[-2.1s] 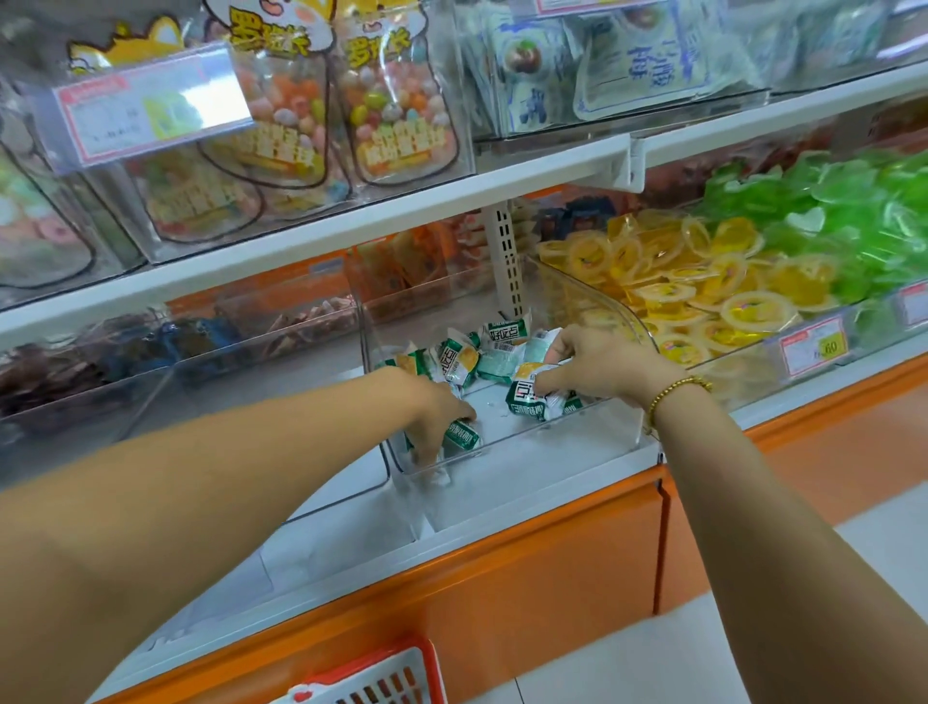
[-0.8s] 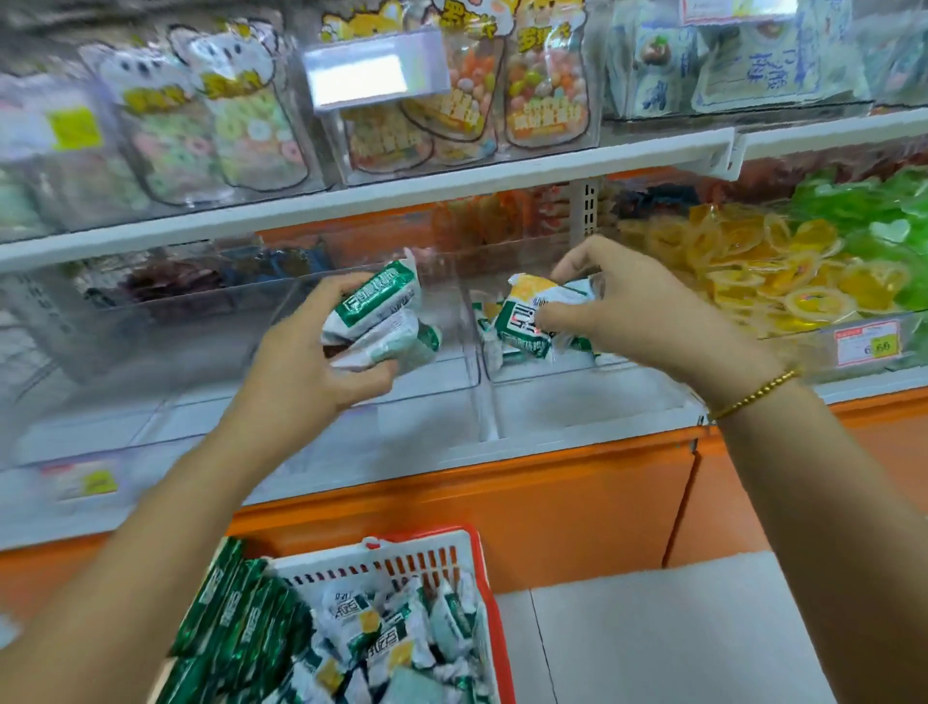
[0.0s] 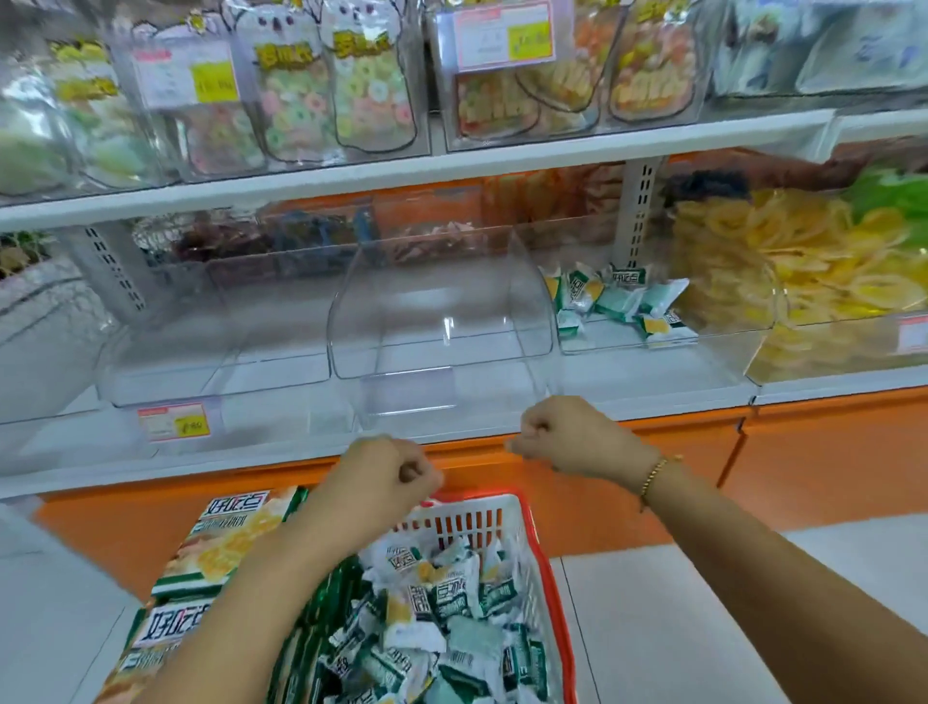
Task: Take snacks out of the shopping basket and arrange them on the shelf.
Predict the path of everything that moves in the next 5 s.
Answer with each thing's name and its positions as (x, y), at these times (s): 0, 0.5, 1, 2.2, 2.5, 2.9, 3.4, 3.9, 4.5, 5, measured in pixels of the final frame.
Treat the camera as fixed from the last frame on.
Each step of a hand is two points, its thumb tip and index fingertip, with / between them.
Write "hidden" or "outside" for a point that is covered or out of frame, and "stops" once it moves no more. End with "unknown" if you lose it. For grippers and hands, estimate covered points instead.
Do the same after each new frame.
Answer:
bunch of green-white cracker packets: (566, 302) (566, 302) (548, 294) (593, 250) (480, 342) (360, 565) hidden hidden hidden hidden
bunch of green-white cracker packets: (632, 300) (632, 300) (616, 297) (674, 269) (659, 308) (440, 527) (438, 586) hidden hidden hidden
bunch of green-white cracker packets: hidden (567, 319) (567, 319) (567, 319) (567, 319) (567, 319) (567, 319) (567, 319) (559, 329) (588, 320)
bunch of green-white cracker packets: (666, 329) (666, 329) (666, 329) (666, 329) (666, 329) (666, 329) (666, 329) (666, 329) (665, 340) (625, 269)
left hand: (442, 478)/(441, 484) (584, 269)/(596, 231) (552, 297)/(576, 268) (577, 274)/(610, 221) (486, 377)/(487, 303) (369, 593)/(347, 534) (418, 478)/(429, 472) (590, 273)/(598, 258) (545, 336)/(556, 311) (594, 330)/(587, 307)
right hand: (506, 441)/(538, 455) (679, 289)/(683, 262) (611, 307)/(624, 290) (651, 271)/(662, 249) (631, 319)/(617, 281) (432, 525)/(445, 482) (508, 430)/(519, 453) (664, 330)/(677, 321) (654, 353)/(658, 314) (606, 257)/(631, 246)

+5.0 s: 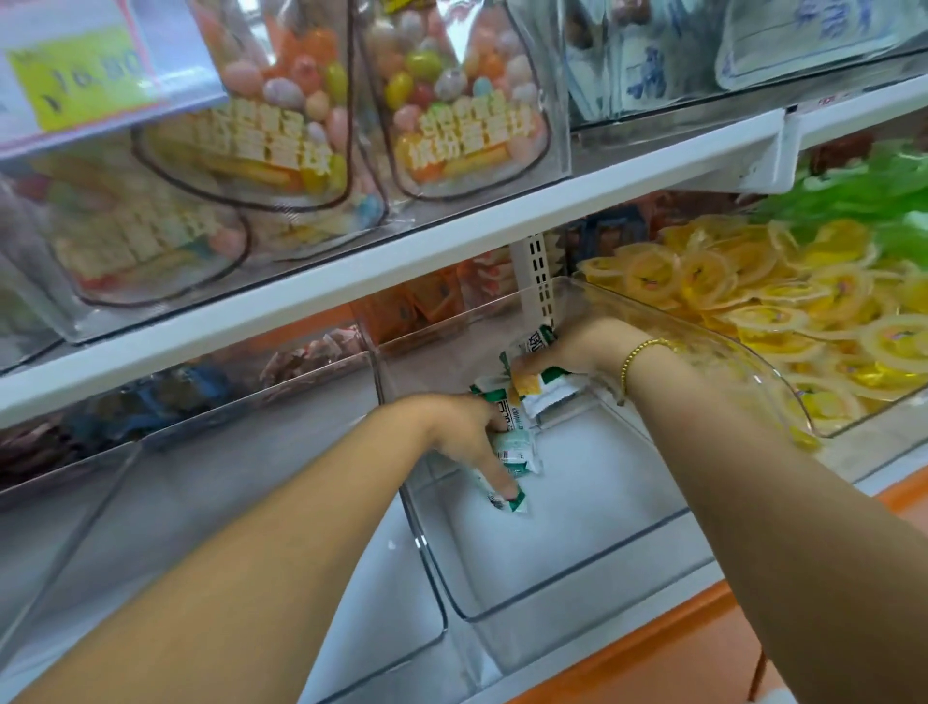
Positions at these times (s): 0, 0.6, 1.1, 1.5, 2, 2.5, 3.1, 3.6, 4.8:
bunch of green-white cracker packets: (510, 464) (509, 476) (493, 494) (483, 505) (514, 409) outside outside hidden hidden
bunch of green-white cracker packets: (539, 375) (501, 394) (587, 377) (599, 399) (626, 346) (535, 690) outside hidden hidden
green-white cracker packet: hidden hidden (455, 414) (455, 414) (455, 414) (455, 414) (455, 414) hidden (453, 436)
pair of green-white cracker packets: hidden hidden (518, 402) (518, 402) (518, 402) (518, 402) (518, 402) (518, 402) (502, 416)
left hand: (522, 487)/(506, 435) (491, 501)/(512, 452) (486, 522)/(537, 434) (488, 515)/(522, 457) (508, 433)/(526, 354) outside outside (443, 503)/(399, 562) (457, 440)/(452, 416)
right hand: (508, 368)/(538, 337) (479, 411)/(500, 372) (559, 389)/(578, 369) (579, 408)/(586, 392) (600, 372)/(638, 362) outside outside (550, 458)/(585, 483) (511, 430)/(504, 393)

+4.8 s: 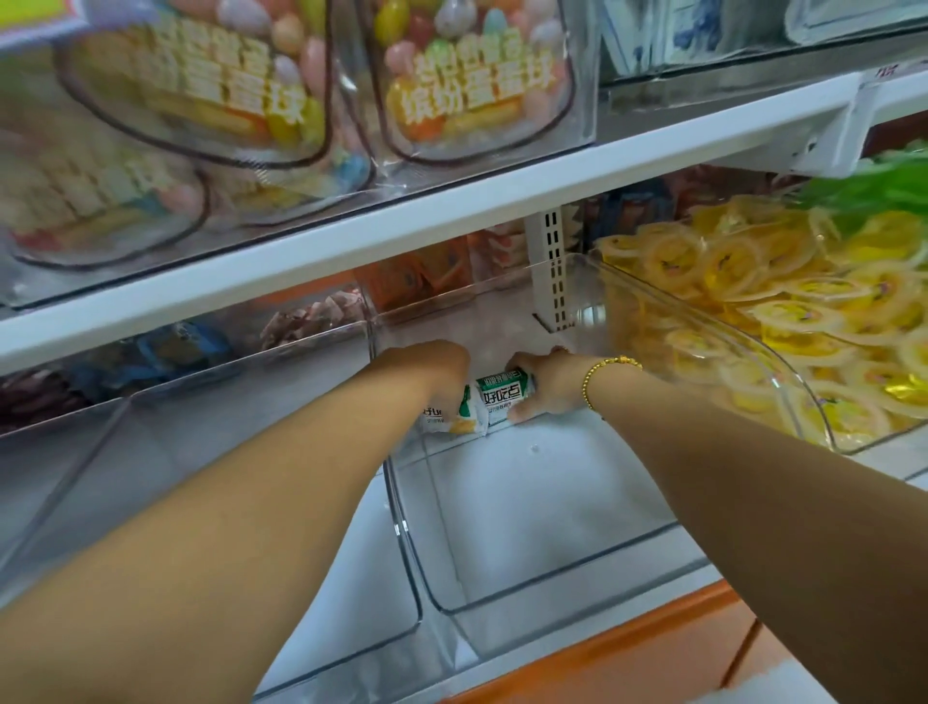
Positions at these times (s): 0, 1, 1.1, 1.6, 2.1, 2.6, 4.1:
green-white cracker packet: (450, 415) outside outside outside outside outside hidden
pair of green-white cracker packets: (502, 398) (487, 517) (408, 655) outside outside hidden hidden
left hand: (453, 419)/(449, 394) outside outside outside outside outside unknown
right hand: (509, 413)/(506, 374) (522, 550)/(540, 467) outside/(456, 623) outside outside outside unknown

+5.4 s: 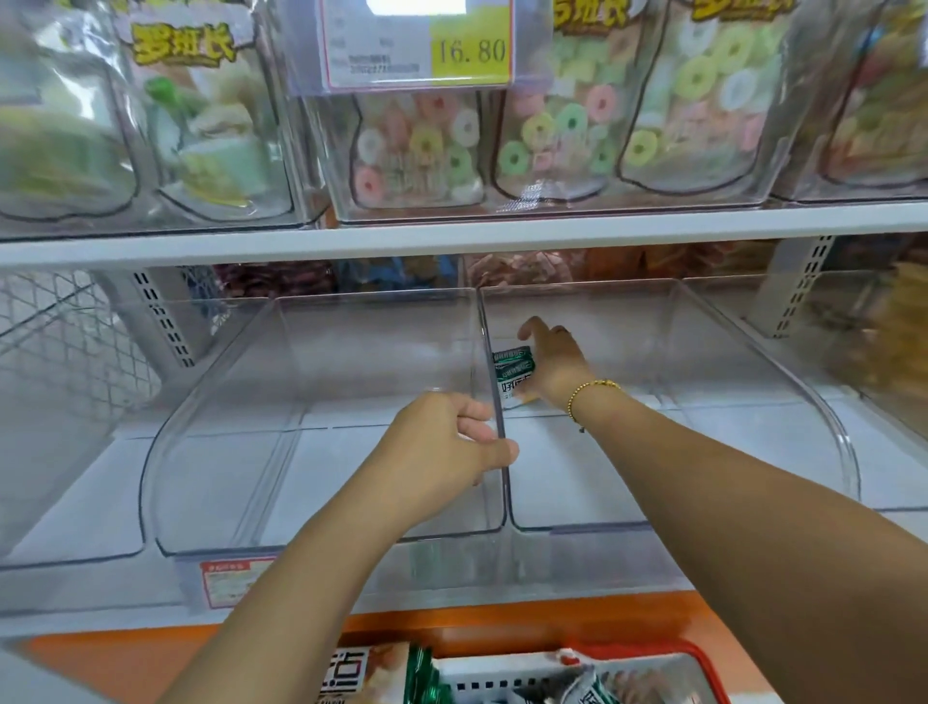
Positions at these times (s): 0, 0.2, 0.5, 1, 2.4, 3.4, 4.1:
green-white cracker packets: hidden hidden hidden hidden outside (638, 389) (524, 409)
left hand: (516, 436)/(493, 407) (516, 434)/(493, 405) (514, 445)/(486, 398) outside outside (528, 544)/(504, 439) (492, 557)/(516, 501)
right hand: (516, 395)/(522, 340) (514, 394)/(537, 340) (510, 364)/(538, 325) outside outside (626, 422)/(620, 356) (531, 425)/(541, 373)

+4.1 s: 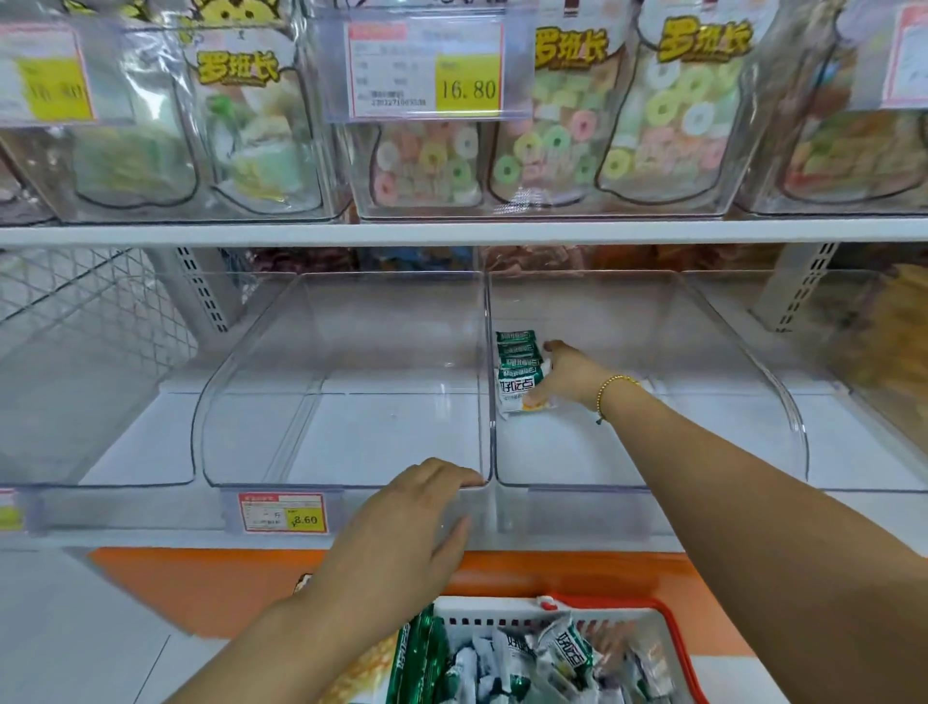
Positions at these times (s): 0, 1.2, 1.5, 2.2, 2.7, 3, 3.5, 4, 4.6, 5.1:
green-white cracker packets: hidden outside outside (639, 675) outside (567, 694) (554, 457) (528, 415) (535, 417) (535, 417)
left hand: (476, 504)/(500, 460) outside outside outside outside (582, 681)/(571, 641) (578, 507)/(549, 412) (505, 513)/(496, 499) (532, 614)/(523, 618) outside
right hand: (528, 401)/(542, 354) outside outside outside/(642, 660) outside outside/(595, 700) (569, 513)/(563, 444) (521, 435)/(530, 398) (555, 415)/(574, 406) outside

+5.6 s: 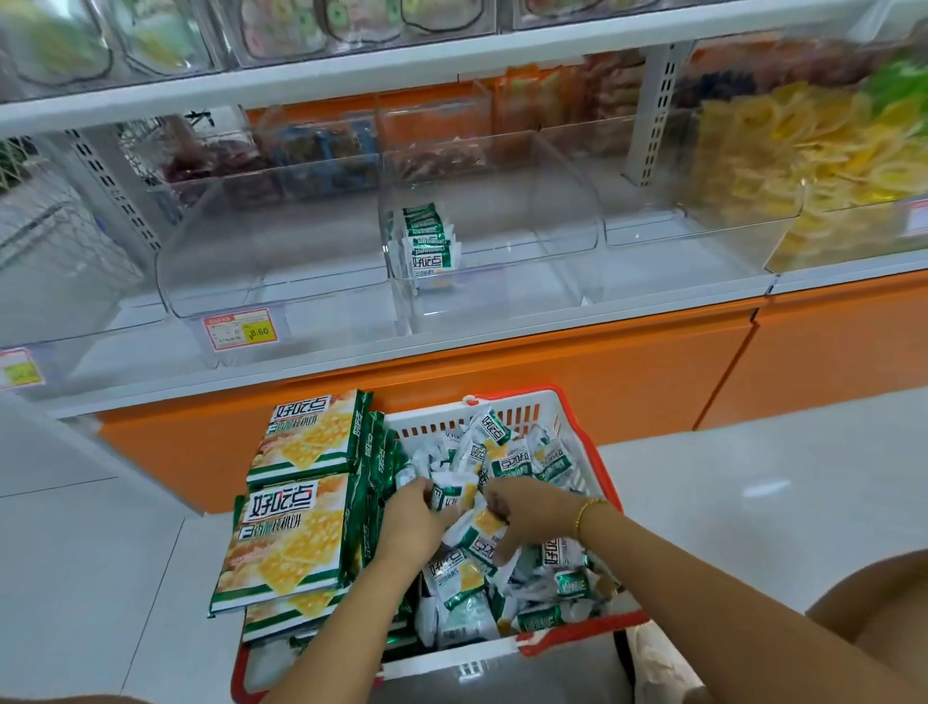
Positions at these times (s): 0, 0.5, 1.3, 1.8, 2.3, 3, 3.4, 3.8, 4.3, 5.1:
green-white cracker packets: (467, 511) (477, 403) (462, 231) (442, 285) (434, 276) stops
green-white cracker packets: hidden hidden hidden hidden hidden (480, 455) (457, 436) (450, 366) (437, 186) (445, 270)
left hand: (462, 499)/(433, 493) (453, 376)/(475, 397) (481, 237)/(459, 210) (421, 290)/(418, 272) (459, 305)/(444, 333) (471, 446)/(460, 451) (434, 437)/(422, 439) (422, 363)/(435, 353) (461, 200)/(426, 174) (446, 257)/(445, 271)
right hand: (493, 560)/(495, 516) (487, 416)/(483, 392) (508, 262)/(520, 260) (493, 263)/(515, 270) (481, 327)/(516, 328) (504, 458)/(512, 451) (485, 432)/(502, 438) (454, 360)/(463, 344) (495, 169)/(488, 174) (442, 252)/(461, 278)

